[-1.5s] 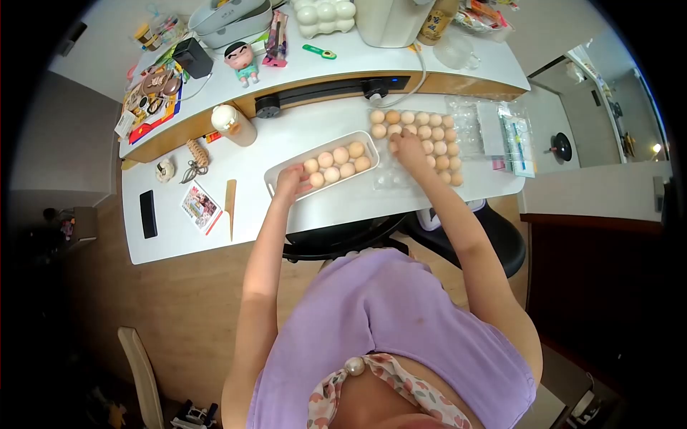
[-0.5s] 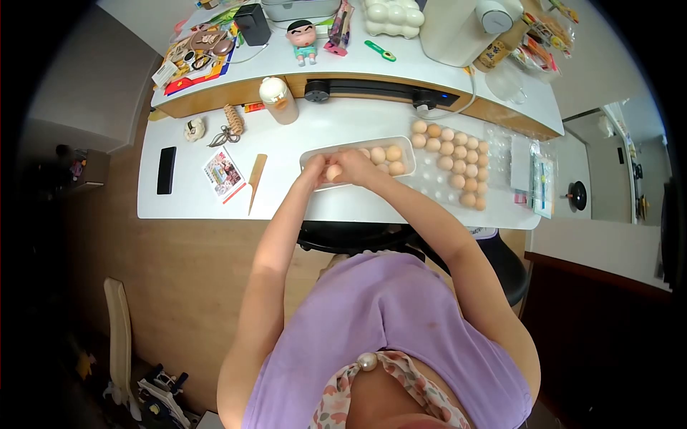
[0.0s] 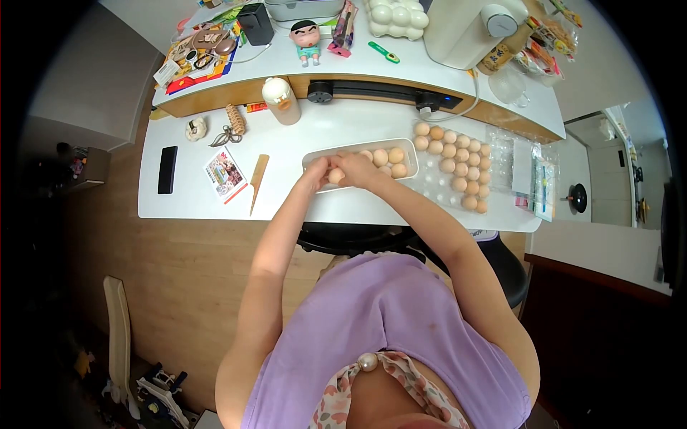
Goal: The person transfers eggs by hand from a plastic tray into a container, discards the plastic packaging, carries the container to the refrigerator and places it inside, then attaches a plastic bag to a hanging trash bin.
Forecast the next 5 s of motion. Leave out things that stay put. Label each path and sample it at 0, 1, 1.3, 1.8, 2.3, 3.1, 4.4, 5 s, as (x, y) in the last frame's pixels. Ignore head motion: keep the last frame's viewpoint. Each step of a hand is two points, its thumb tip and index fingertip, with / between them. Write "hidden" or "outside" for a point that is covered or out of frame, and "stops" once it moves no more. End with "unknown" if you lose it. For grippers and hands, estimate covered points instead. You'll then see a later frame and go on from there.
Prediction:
brown egg: (459, 184) (459, 184) (459, 184) (459, 184) (459, 184) (462, 185) (336, 167) (332, 169)
left hand: (332, 161)/(340, 162) (332, 166)/(340, 161) (334, 174)/(336, 159) (339, 180)/(341, 165) (343, 181)/(340, 163) (344, 180)/(340, 163) (328, 160)/(339, 163) (338, 175)/(336, 176)
right hand: (341, 181)/(331, 165) (355, 178)/(341, 170) (355, 177)/(347, 172) (357, 181)/(352, 178) (408, 161)/(406, 149) (465, 190)/(466, 179) (339, 168)/(337, 163) (339, 173)/(339, 171)

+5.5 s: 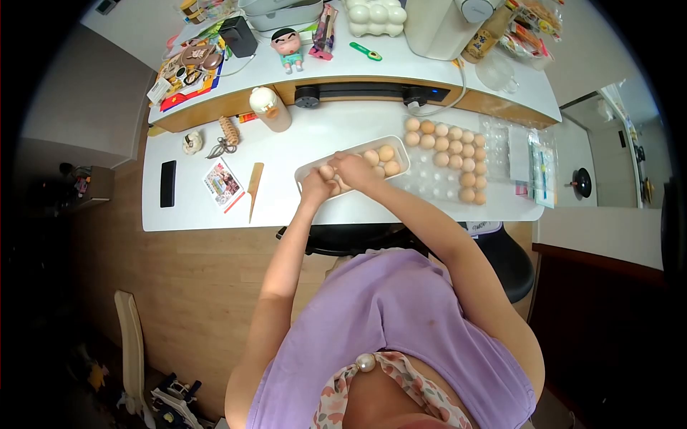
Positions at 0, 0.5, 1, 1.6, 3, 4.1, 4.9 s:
brown egg: (480, 197) (480, 197) (480, 197) (479, 197) (516, 218) (460, 170) (352, 150)
brown egg: (467, 195) (467, 195) (467, 195) (467, 195) hidden (333, 177) (319, 193)
left hand: (333, 182)/(319, 173) (336, 186)/(321, 172) (339, 190)/(324, 169) (339, 191)/(322, 172) (470, 201)/(476, 195) (335, 186)/(336, 174) (314, 191)/(314, 192)
right hand: (337, 170)/(331, 167) (415, 140)/(414, 130) (496, 177)/(500, 169) (478, 204)/(483, 193) (513, 225)/(521, 214) (460, 180)/(464, 162) (356, 157)/(350, 143)

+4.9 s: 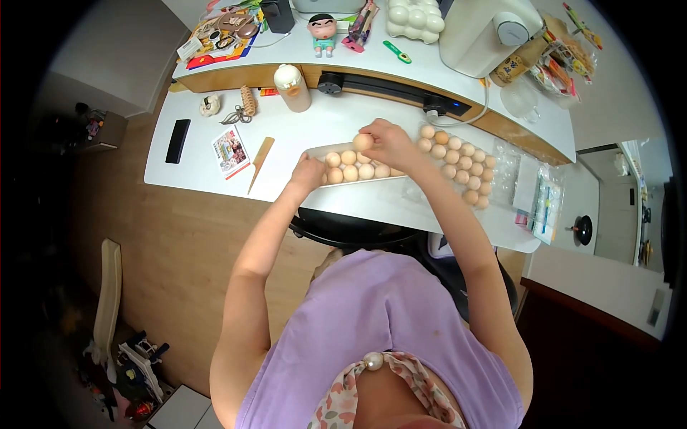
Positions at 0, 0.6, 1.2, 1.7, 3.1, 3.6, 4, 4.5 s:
brown egg: (363, 142) (324, 158) (316, 161) (312, 168) hidden (316, 172) stops
brown egg: (485, 189) (485, 189) (485, 189) (485, 189) (485, 189) (488, 203) (484, 202) (491, 198)
left hand: (318, 175)/(318, 177) (328, 179)/(321, 181) (325, 186)/(323, 178) (328, 192)/(317, 179) (325, 176)/(321, 161) (470, 206)/(483, 198) (474, 202)/(477, 198) (474, 196)/(482, 186)
right hand: (366, 149)/(363, 134) (331, 163)/(322, 153) (321, 168)/(320, 158) (318, 176)/(312, 165) (496, 143)/(504, 132) (485, 211)/(492, 199) (483, 210)/(487, 197) (489, 205)/(495, 194)

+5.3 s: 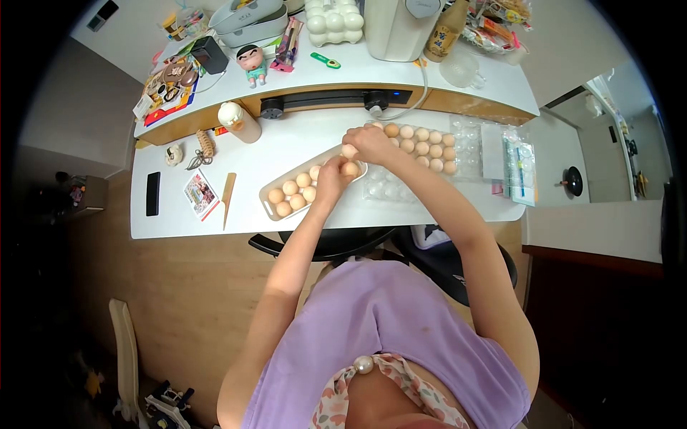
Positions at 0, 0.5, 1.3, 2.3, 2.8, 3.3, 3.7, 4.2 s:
pale egg: (437, 165) (437, 165) (437, 165) (437, 165) (413, 139) (331, 147) (330, 157) (330, 166)
left hand: (354, 175)/(348, 163) (355, 172)/(346, 160) (355, 168)/(342, 150) (357, 170)/(345, 151) (356, 171)/(343, 152) (361, 173)/(354, 159) (369, 177)/(351, 153) (372, 181)/(365, 165)
right hand: (356, 153)/(349, 146) (350, 151)/(348, 151) (375, 141)/(365, 131) (440, 174)/(436, 160) (416, 150)/(417, 133) (335, 157)/(332, 141) (340, 160)/(332, 151) (336, 160)/(333, 158)

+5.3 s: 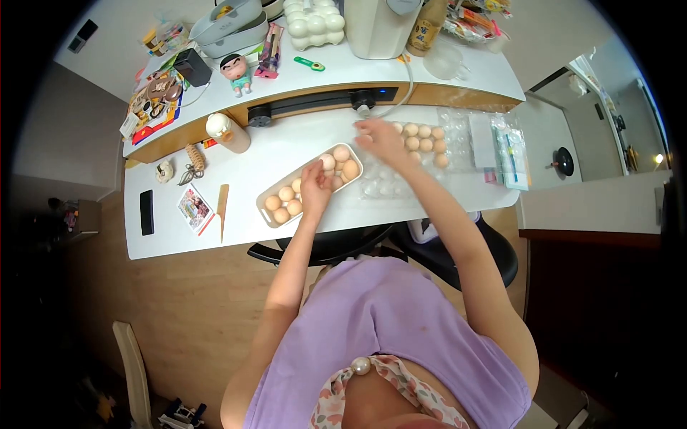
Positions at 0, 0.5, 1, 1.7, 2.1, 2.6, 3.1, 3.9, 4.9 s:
brown egg: (441, 160) (442, 161) (442, 155) (335, 177) stops
brown egg: (414, 158) (414, 158) (414, 158) (414, 158) (414, 158) (414, 158) (415, 157) (416, 158) (395, 146)
brown egg: (399, 157) (399, 157) (399, 157) (399, 157) (399, 157) (400, 157) (400, 157) hidden (317, 150)
left hand: (329, 178)/(322, 162) (332, 178)/(324, 161) (325, 175)/(322, 162) (320, 177)/(319, 166) (329, 179)/(319, 164) (324, 175)/(316, 164) (397, 164)/(403, 157) (401, 161)/(405, 157) (319, 159)/(318, 139)
right hand: (358, 140)/(357, 126) (446, 171)/(446, 155) (441, 160)/(444, 148) (342, 178)/(337, 170) (339, 179)/(335, 165) (383, 137)/(384, 131) (421, 170)/(418, 153) (417, 164)/(418, 152) (396, 155)/(399, 138)

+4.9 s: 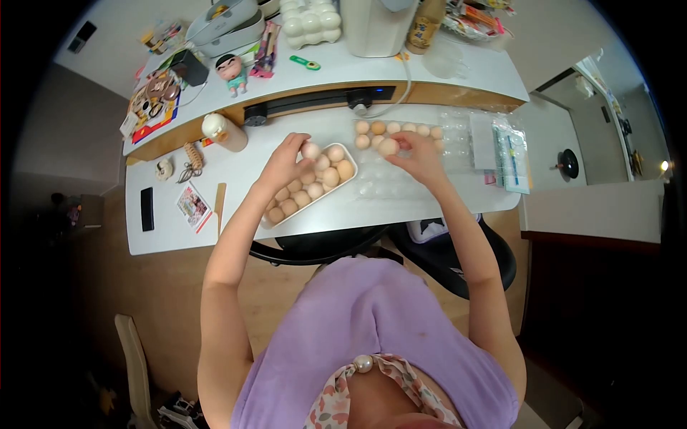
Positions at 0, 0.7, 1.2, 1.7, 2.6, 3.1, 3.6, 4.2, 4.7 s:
brown egg: (389, 147) (316, 187) (314, 189) (315, 189) (316, 187) (316, 187) hidden hidden hidden
brown egg: (310, 150) (309, 172) stops
brown egg: (438, 145) (438, 145) (438, 145) (438, 145) (438, 146) (437, 146) (445, 142) (311, 188) (298, 198)
brown egg: (424, 144) (424, 144) (424, 144) (424, 144) hidden hidden (403, 139) (288, 179) (291, 182)
left hand: (311, 160)/(310, 140) (307, 182)/(307, 169) (306, 180)/(307, 166) (305, 183)/(306, 165) (419, 151)/(425, 146) (425, 144)/(426, 142) (403, 148)/(407, 133) (285, 188)/(286, 174) (286, 190)/(293, 175)
right hand: (388, 157)/(392, 139) (318, 188)/(318, 180) (317, 190)/(317, 180) (319, 191)/(317, 182) (437, 158)/(441, 140) (437, 154)/(438, 141) (442, 146)/(446, 135) (314, 193)/(311, 178) (300, 204)/(296, 193)

